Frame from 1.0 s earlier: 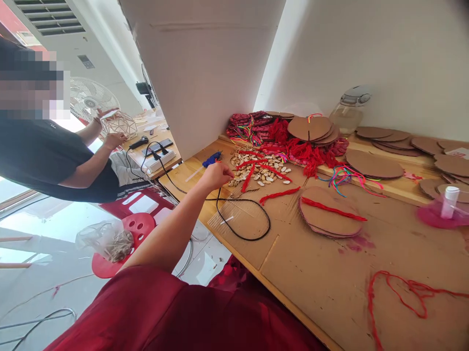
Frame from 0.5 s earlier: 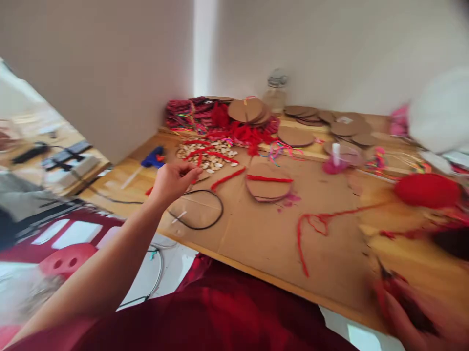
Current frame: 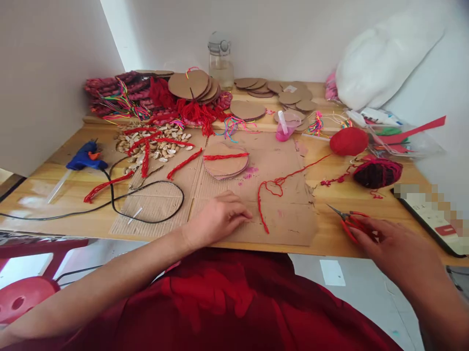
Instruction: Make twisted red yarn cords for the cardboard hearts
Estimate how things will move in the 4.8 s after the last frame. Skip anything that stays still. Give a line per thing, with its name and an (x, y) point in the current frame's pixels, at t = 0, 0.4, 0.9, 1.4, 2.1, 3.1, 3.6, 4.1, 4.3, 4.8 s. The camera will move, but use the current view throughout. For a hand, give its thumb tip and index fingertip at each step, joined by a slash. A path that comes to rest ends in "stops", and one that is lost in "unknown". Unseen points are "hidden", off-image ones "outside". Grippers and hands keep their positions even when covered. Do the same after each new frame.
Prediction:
long loose red yarn strand: (273, 187) (272, 188) (277, 189) (277, 194) stops
left hand: (248, 218)/(250, 220) (269, 228)/(269, 231) (270, 229)/(269, 233) (267, 230)/(269, 222) (267, 213)/(269, 228) (281, 232)/(273, 234) (277, 220)/(276, 231) (278, 232)/(272, 232) (275, 231)/(271, 232) (272, 230)/(271, 233)

